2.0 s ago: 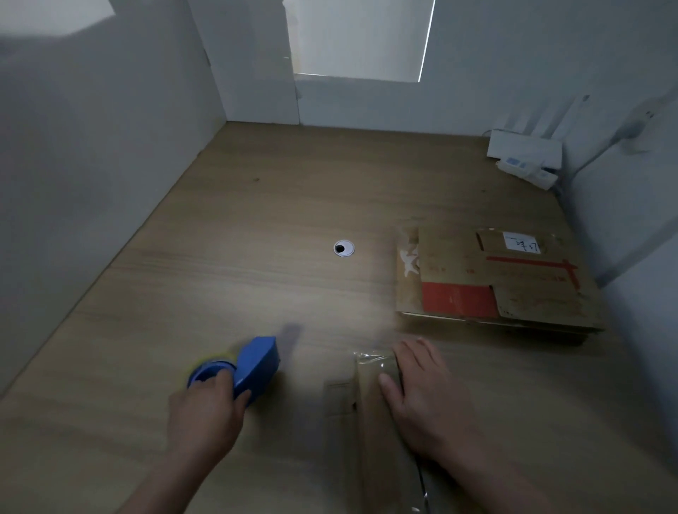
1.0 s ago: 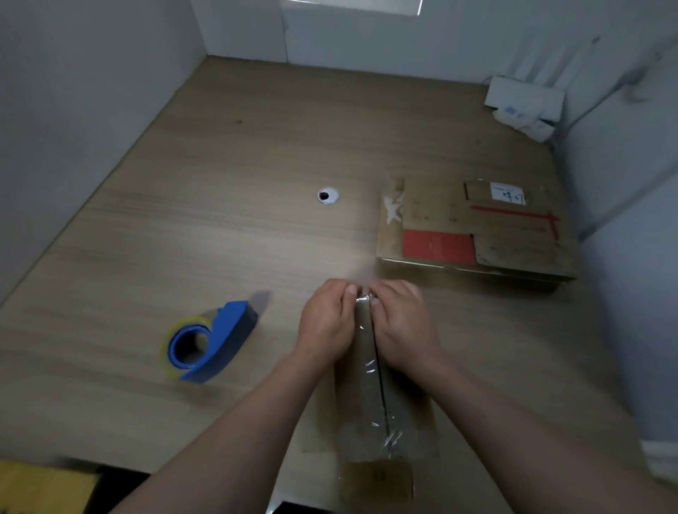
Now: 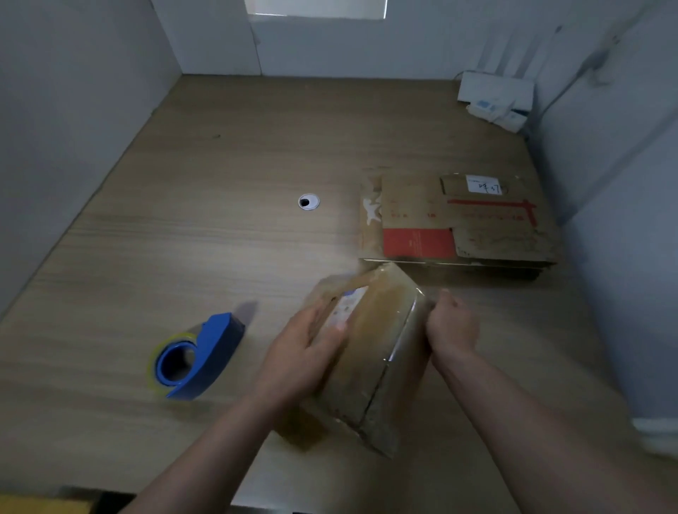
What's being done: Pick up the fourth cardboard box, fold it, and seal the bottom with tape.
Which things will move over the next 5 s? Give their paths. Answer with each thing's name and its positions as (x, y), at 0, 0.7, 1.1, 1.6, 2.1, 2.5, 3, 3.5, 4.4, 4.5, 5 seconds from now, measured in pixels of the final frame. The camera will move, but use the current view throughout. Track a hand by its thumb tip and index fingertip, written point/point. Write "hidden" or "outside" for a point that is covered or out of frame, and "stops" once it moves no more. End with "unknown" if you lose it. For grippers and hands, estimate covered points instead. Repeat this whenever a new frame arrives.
blue tape dispenser: (197, 356) (197, 356) (197, 356) (197, 356) (197, 356) (197, 356) (197, 356) (193, 351) (310, 268) (316, 268) (320, 279)
narrow brown cardboard box: (371, 358) (383, 338) (402, 322) (405, 338) (394, 340) (378, 345) (391, 364) (381, 362) (393, 355) stops
left hand: (345, 316)/(331, 294) (339, 291)/(339, 310) (337, 309)/(345, 307) (336, 307)/(339, 302) (348, 305)/(329, 292) (344, 303)/(320, 268) (333, 318)/(319, 286) (218, 366)/(192, 357) (286, 302)/(280, 291) (290, 305)/(285, 292) (292, 311)/(293, 295)
right hand: (447, 291)/(430, 309) (451, 298)/(448, 330) (476, 315)/(469, 349) (460, 344)/(467, 370) (437, 350)/(449, 364) (401, 367)/(431, 333) (378, 303)/(380, 272) (378, 307)/(382, 275) (384, 293)/(379, 247) (383, 298)/(377, 247) (394, 277)/(374, 263)

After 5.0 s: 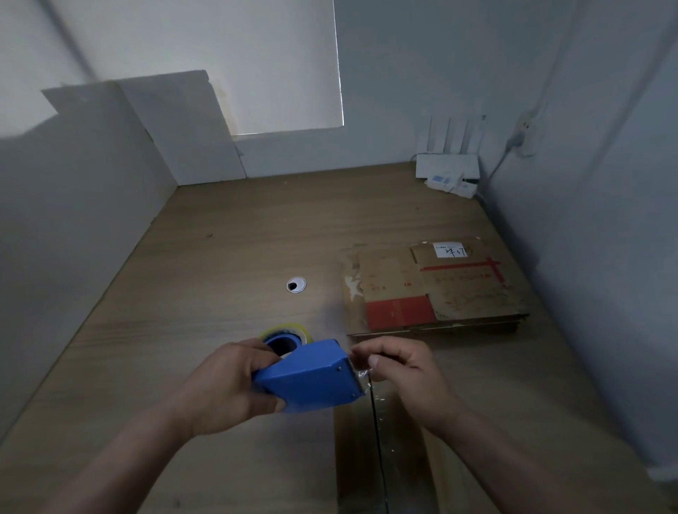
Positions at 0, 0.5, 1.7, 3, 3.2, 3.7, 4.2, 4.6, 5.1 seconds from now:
blue tape dispenser: (305, 372) (292, 386) (292, 394) (280, 352) (284, 354) (295, 360) (302, 365) (280, 373) (294, 369)
narrow brown cardboard box: (383, 437) (383, 437) (383, 437) (383, 437) (383, 437) (383, 437) (396, 426) (395, 436) (397, 434)
left hand: (281, 408)/(282, 391) (260, 418)/(265, 399) (261, 421)/(259, 411) (287, 333)/(267, 351) (292, 336)/(272, 354) (301, 338)/(283, 357) (307, 344)/(289, 362) (280, 353)/(260, 372) (304, 350)/(274, 361)
right hand: (372, 359)/(353, 348) (359, 382)/(337, 346) (351, 379)/(337, 369) (408, 339)/(401, 351) (408, 338)/(404, 348) (415, 346)/(411, 356) (365, 363)/(370, 345) (367, 370)/(372, 352) (366, 370)/(372, 347)

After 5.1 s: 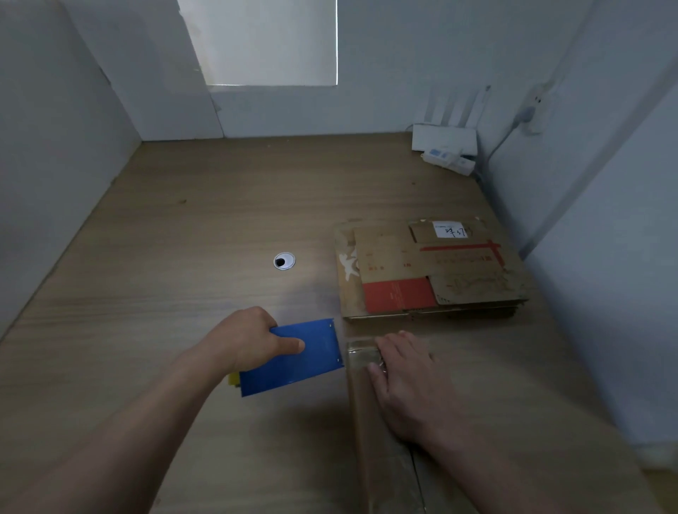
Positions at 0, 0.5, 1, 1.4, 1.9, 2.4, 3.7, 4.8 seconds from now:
blue tape dispenser: (288, 356) (249, 387) (232, 417) (230, 426) stops
left hand: (303, 338)/(269, 350) (269, 386)/(246, 391) (270, 422)/(254, 407) (370, 356)/(363, 332) (366, 337)/(374, 347) (397, 352)/(362, 347) (393, 431)/(371, 402) (328, 341)/(368, 362)
right hand: (371, 360)/(376, 334) (371, 363)/(375, 342) (371, 363)/(375, 347) (393, 348)/(389, 321) (418, 338)/(403, 352) (421, 340)/(407, 349) (444, 446)/(422, 445) (478, 331)/(429, 345)

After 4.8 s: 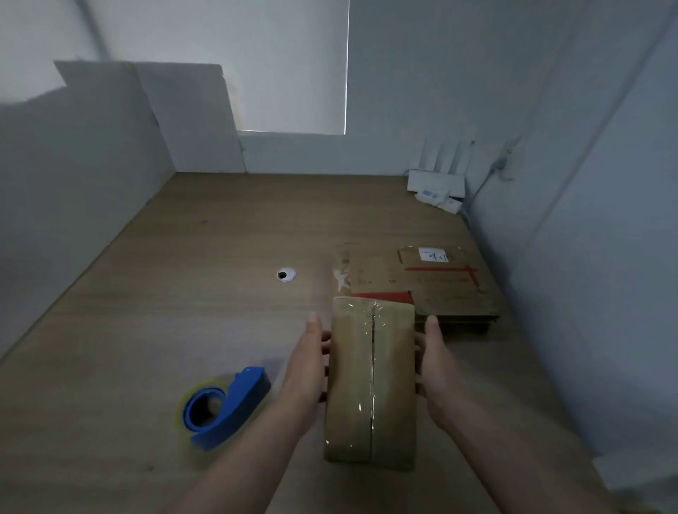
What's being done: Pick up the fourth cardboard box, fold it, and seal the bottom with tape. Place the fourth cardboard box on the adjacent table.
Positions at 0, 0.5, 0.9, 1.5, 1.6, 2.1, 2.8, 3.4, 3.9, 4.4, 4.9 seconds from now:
narrow brown cardboard box: (372, 383) (368, 438) (364, 443) (362, 433) (357, 432) (216, 513) hidden hidden hidden hidden hidden
left hand: (310, 311)/(342, 336) (324, 408)/(333, 408) (368, 511)/(326, 413) (348, 488)/(309, 410) (341, 483)/(304, 415) outside/(121, 511) unknown
right hand: (431, 316)/(395, 332) (425, 413)/(387, 416) (404, 438)/(388, 429) (384, 450)/(391, 435) (385, 449)/(388, 437) outside/(254, 486) unknown

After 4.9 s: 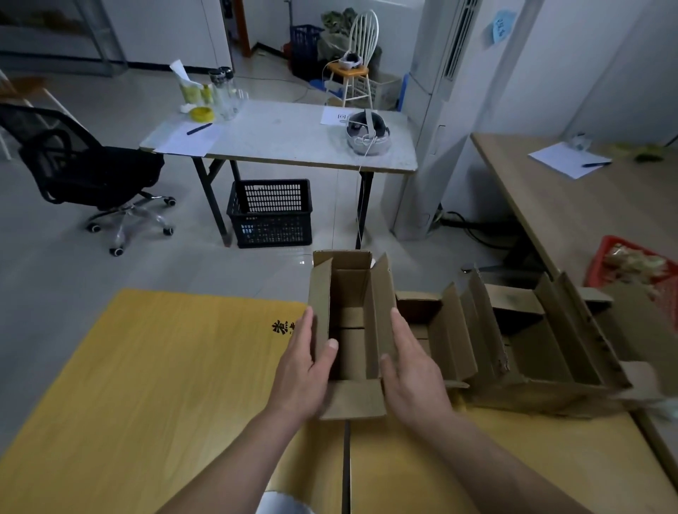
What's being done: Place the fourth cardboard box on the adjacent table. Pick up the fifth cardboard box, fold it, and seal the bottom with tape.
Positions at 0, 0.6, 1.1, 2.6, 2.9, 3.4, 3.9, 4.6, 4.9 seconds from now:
left hand: (332, 337)/(308, 302) (334, 343)/(316, 308) (364, 371)/(348, 325) unknown
right hand: (383, 351)/(396, 302) (381, 353)/(395, 304) (416, 388)/(429, 333) unknown

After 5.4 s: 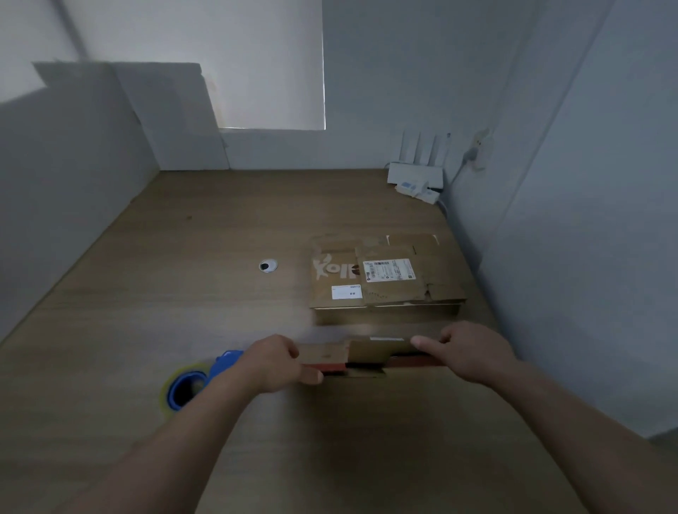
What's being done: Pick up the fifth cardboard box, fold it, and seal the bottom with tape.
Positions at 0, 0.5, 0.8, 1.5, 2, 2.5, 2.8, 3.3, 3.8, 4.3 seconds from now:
cardboard box with red flaps: (366, 358) (386, 366) (383, 348) (377, 351) (376, 346) (373, 349) (375, 347) (366, 369) (360, 401) (350, 402)
left hand: (320, 375)/(295, 356) (329, 336)/(320, 363) (299, 311)/(306, 329) (324, 326)/(317, 321) (319, 326)/(313, 315) (375, 359)/(347, 340) (350, 380)/(343, 357) (335, 373)/(295, 300) (328, 397)/(328, 367) (323, 400)/(315, 372)
right hand: (412, 336)/(446, 363) (419, 289)/(454, 299) (427, 302)/(451, 247) (419, 319)/(423, 318) (410, 362)/(408, 285) (393, 349)/(390, 329) (417, 319)/(400, 318) (409, 417)/(423, 353) (401, 392)/(419, 350) (382, 374)/(387, 351)

